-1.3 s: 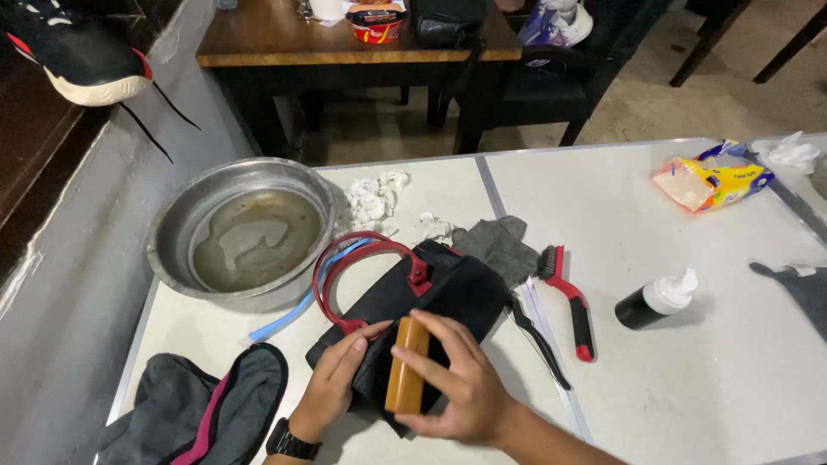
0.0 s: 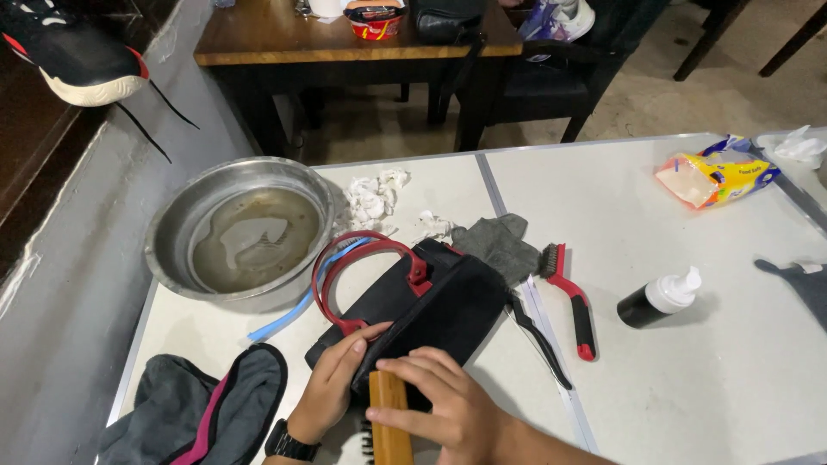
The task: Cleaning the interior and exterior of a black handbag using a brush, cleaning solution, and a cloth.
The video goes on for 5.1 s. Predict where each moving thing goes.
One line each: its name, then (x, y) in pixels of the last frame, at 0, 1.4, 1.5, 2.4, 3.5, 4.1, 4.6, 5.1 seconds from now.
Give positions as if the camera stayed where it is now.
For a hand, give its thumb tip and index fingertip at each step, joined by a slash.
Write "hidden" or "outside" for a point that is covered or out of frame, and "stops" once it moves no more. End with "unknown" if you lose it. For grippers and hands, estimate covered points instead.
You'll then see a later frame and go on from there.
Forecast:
wooden block brush with black bristles: (388, 420) (444, 358) (443, 362) (479, 328) (452, 314) (459, 365) (481, 417) (481, 417)
small gray cloth: (496, 247) (496, 247) (496, 247) (496, 247) (496, 247) (496, 247) (496, 247) (527, 216)
black handbag with red handles: (413, 315) (411, 321) (411, 320) (411, 323) (406, 328) stops
right hand: outside/(366, 411) (431, 410)/(440, 360) (428, 416)/(434, 364) (457, 366)/(477, 320) (450, 352)/(460, 306) (473, 408)/(473, 361) (523, 286)/(526, 248) (543, 226)/(556, 219)

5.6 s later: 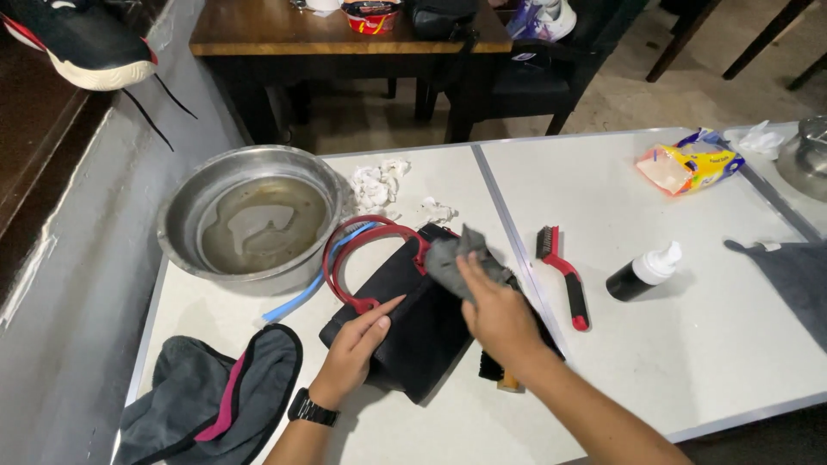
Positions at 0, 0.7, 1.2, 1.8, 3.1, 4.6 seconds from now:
small gray cloth: (459, 262) (427, 361) (469, 270) (450, 263) (417, 403) (448, 271)
right hand: (470, 305)/(459, 257) (460, 387)/(424, 377) (481, 310)/(476, 268) (478, 297)/(460, 250) (441, 421)/(412, 390) (468, 298)/(454, 260)

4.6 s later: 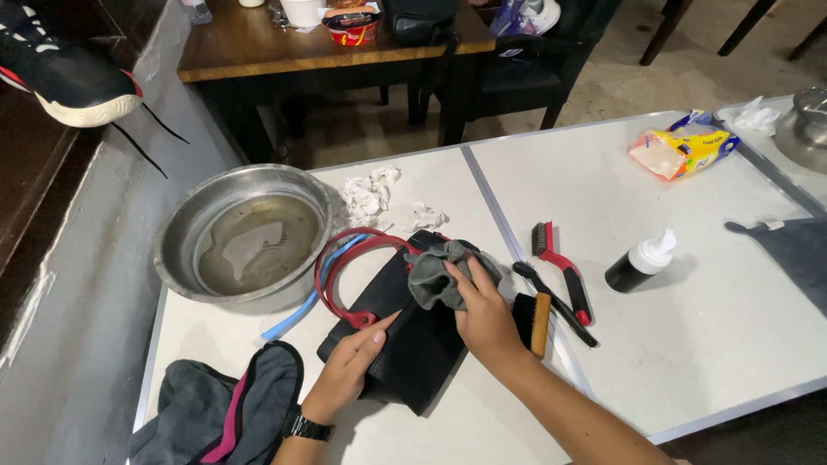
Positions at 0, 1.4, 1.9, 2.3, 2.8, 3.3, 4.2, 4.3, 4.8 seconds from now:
wooden block brush with black bristles: (534, 323) (534, 323) (534, 323) (534, 323) (534, 323) (528, 328) (473, 277) (478, 282) (462, 279)
small gray cloth: (443, 274) (449, 278) (423, 408) (511, 203) (484, 197) stops
right hand: (466, 300)/(449, 262) (464, 309)/(449, 263) (467, 430)/(423, 396) (516, 216)/(517, 201) (484, 239)/(484, 207) (519, 378)/(522, 279) (474, 313)/(485, 242) (474, 314)/(484, 256) (458, 313)/(479, 253)

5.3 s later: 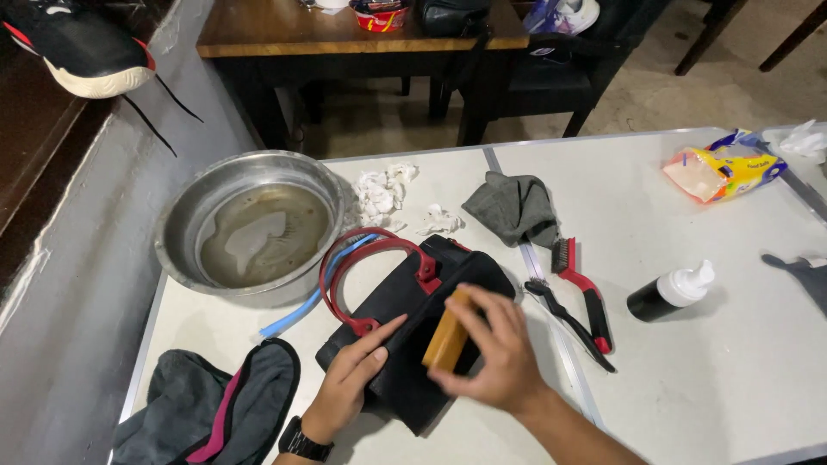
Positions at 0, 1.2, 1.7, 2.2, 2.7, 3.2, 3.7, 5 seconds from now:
wooden block brush with black bristles: (447, 333) (494, 281) (470, 302) (437, 341) (419, 386) (410, 400) (414, 386) (462, 320)
right hand: (429, 369)/(450, 302) (474, 308)/(510, 252) (454, 332)/(482, 270) (425, 386)/(442, 310) (414, 441)/(412, 356) (416, 455)/(401, 370) (401, 437)/(405, 356) (448, 357)/(468, 297)

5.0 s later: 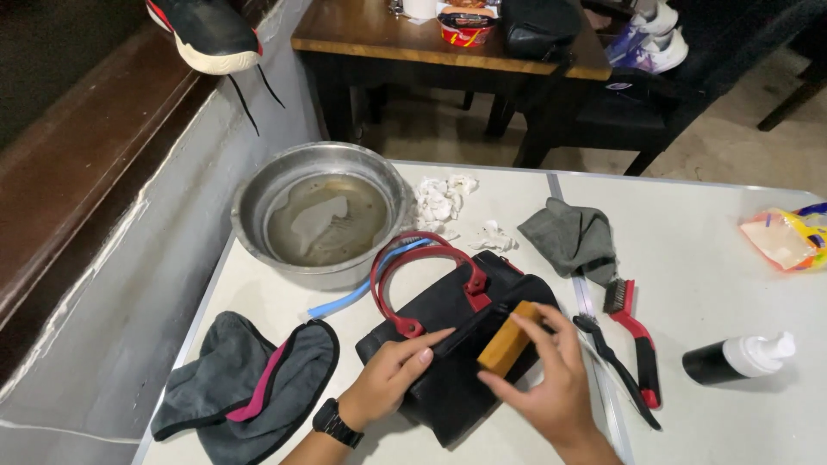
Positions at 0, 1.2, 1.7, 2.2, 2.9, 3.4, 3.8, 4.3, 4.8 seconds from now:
wooden block brush with black bristles: (508, 340) (459, 420) (459, 424) (478, 407) (480, 424) (475, 418) (513, 355) (517, 337) (514, 334)
right hand: (485, 374)/(515, 318) outside/(453, 406) (457, 454)/(455, 411) (461, 456)/(484, 389) outside/(480, 416) outside/(464, 402) (489, 393)/(510, 331) (490, 373)/(523, 316) (490, 369)/(508, 325)

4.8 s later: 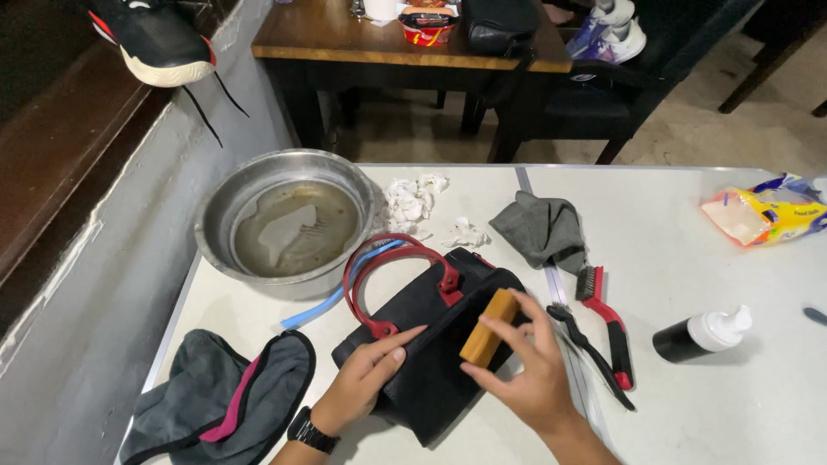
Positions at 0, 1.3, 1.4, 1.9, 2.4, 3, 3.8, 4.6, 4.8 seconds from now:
wooden block brush with black bristles: (488, 328) (524, 306) (495, 322) (511, 316) (519, 317) (515, 334) (490, 374) (480, 384) (523, 335)
right hand: (467, 365)/(481, 320) (500, 336)/(513, 297) (476, 364)/(484, 315) (487, 350)/(499, 305) (496, 349)/(509, 314) (487, 354)/(521, 319) (477, 422)/(484, 361) (467, 431)/(473, 369) (497, 360)/(527, 315)

